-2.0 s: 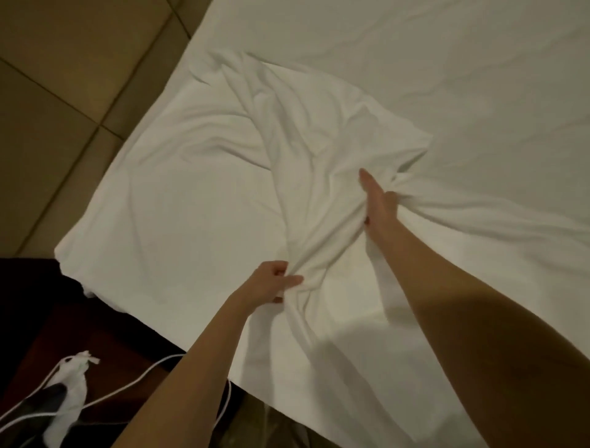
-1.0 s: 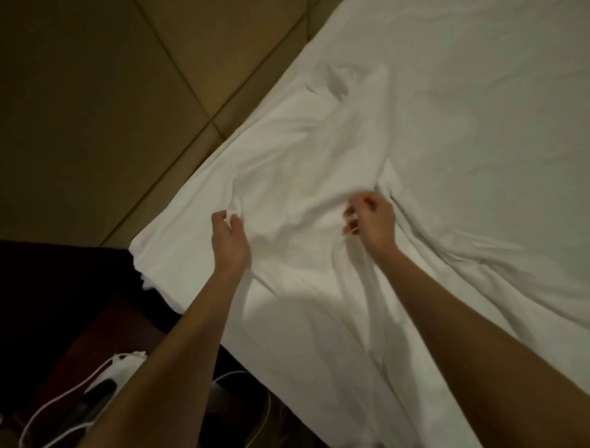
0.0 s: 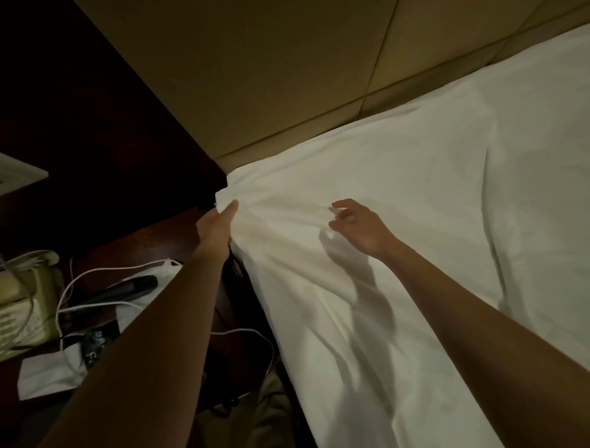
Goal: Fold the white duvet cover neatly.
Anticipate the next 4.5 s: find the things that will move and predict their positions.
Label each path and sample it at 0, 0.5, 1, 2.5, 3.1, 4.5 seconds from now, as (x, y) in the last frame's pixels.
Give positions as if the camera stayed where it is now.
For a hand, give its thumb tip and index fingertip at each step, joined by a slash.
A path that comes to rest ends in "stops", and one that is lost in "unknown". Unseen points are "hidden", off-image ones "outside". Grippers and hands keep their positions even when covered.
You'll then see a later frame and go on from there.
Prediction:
white duvet cover: (387, 268) (389, 260) (392, 248) (465, 289) outside (503, 437)
left hand: (237, 204)/(229, 208) (228, 195)/(213, 197) (388, 147)/(387, 130) (521, 137)/(522, 92) outside (444, 409)/(479, 381)
right hand: (330, 221)/(329, 206) (423, 175)/(430, 163) (477, 131)/(507, 121) (583, 278)/(583, 278) outside outside/(477, 444)

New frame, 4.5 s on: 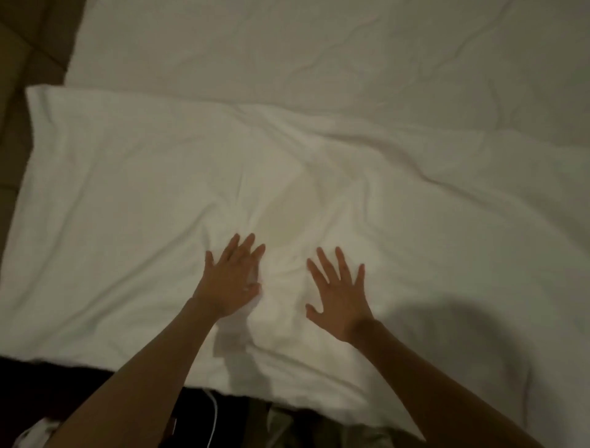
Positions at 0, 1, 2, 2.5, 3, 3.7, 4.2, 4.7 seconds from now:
white duvet cover: (309, 249) (227, 268) (221, 258) (245, 256) (286, 270) (278, 277) (273, 279) (190, 277)
left hand: (261, 280)/(261, 240) (82, 342)/(99, 328) (95, 369)/(93, 376) (158, 344)/(167, 339) (169, 358)/(162, 355) (140, 347)/(147, 337) (94, 353)/(114, 339) outside
right hand: (306, 305)/(315, 269) (230, 382)/(237, 372) (239, 412)/(251, 419) (250, 372)/(253, 375) (309, 384)/(315, 383) (327, 391)/(308, 370) (293, 392)/(294, 384) (227, 357)/(222, 348)

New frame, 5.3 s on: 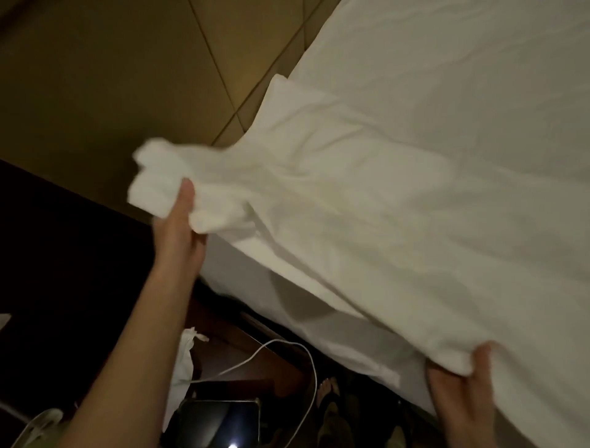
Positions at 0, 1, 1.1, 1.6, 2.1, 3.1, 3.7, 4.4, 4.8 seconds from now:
white duvet cover: (401, 240) (442, 256) (442, 256) (444, 206) (432, 193) (353, 167) (370, 159) (391, 186) (384, 191)
left hand: (191, 185)/(188, 181) (357, 156)/(357, 128) (376, 134)/(379, 111) (408, 98)/(412, 91) (398, 104)/(392, 80) (284, 135)/(260, 142) (317, 171)/(310, 154) (241, 192)/(236, 198) (244, 200)/(224, 204)
right hand: (400, 377)/(392, 344) (506, 195)/(502, 197) (533, 165)/(539, 160) (584, 127)/outside (507, 145)/(526, 134) (329, 53)/(334, 53) (319, 133)/(318, 116) (328, 301)/(335, 275) (322, 280)/(335, 275)

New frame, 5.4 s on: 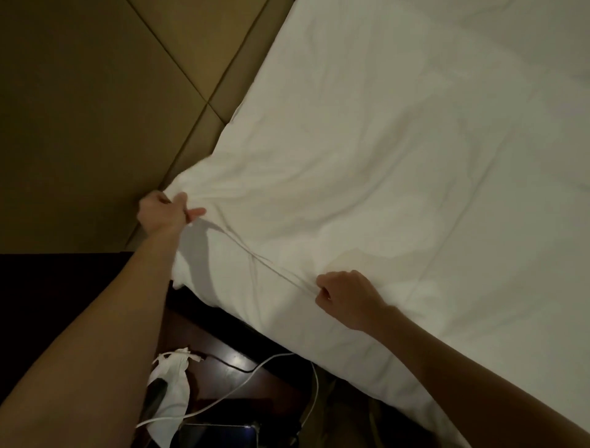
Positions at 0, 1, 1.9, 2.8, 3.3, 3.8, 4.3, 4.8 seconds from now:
white duvet cover: (401, 203) (507, 249) outside outside outside outside outside outside
left hand: (184, 196)/(179, 203) (359, 342)/(375, 323) outside outside outside outside outside outside
right hand: (321, 283)/(334, 293) outside/(541, 438) outside outside outside outside outside outside

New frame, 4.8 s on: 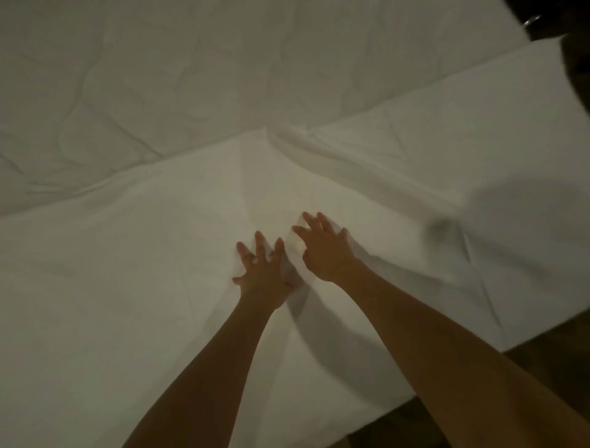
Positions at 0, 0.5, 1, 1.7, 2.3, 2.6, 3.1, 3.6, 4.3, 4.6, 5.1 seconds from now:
white duvet cover: (295, 263) (340, 255) (340, 255) (360, 243) (372, 233) (384, 216) (406, 215) (392, 210) (441, 204) (447, 194) (484, 176)
left hand: (299, 278)/(278, 236) (308, 254)/(295, 241) (370, 158)/(357, 155) (385, 72)/(375, 74) (477, 136)/(456, 109) (523, 125)/(502, 99) (542, 89)/(509, 75) (535, 89)/(502, 79) outside/(570, 130) outside outside
right hand: (307, 247)/(295, 222) (388, 261)/(372, 236) (450, 139)/(443, 136) (449, 48)/(454, 54) (499, 76)/(492, 56) (501, 75)/(491, 53) (515, 59)/(505, 55) (504, 67)/(490, 67) (539, 63)/(527, 63) (556, 62)/(543, 59) (586, 56)/(552, 51)

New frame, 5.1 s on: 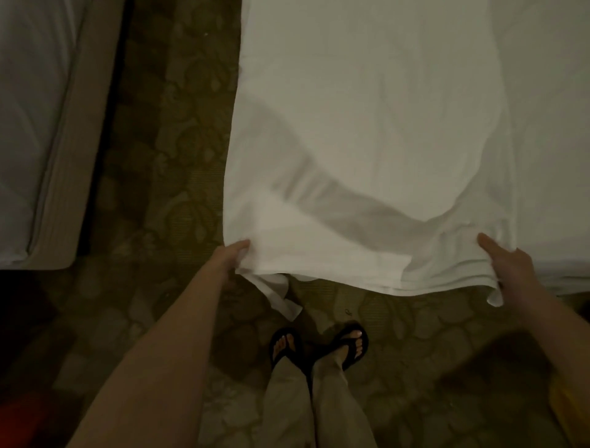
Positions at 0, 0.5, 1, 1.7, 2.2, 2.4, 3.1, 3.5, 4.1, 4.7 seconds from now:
white duvet cover: (369, 139) (356, 110) outside outside outside outside (417, 0) outside stops
left hand: (251, 241)/(238, 251) (251, 240)/(243, 243) (336, 201)/(289, 196) unknown
right hand: (476, 231)/(491, 242) (564, 223)/(563, 239) outside unknown

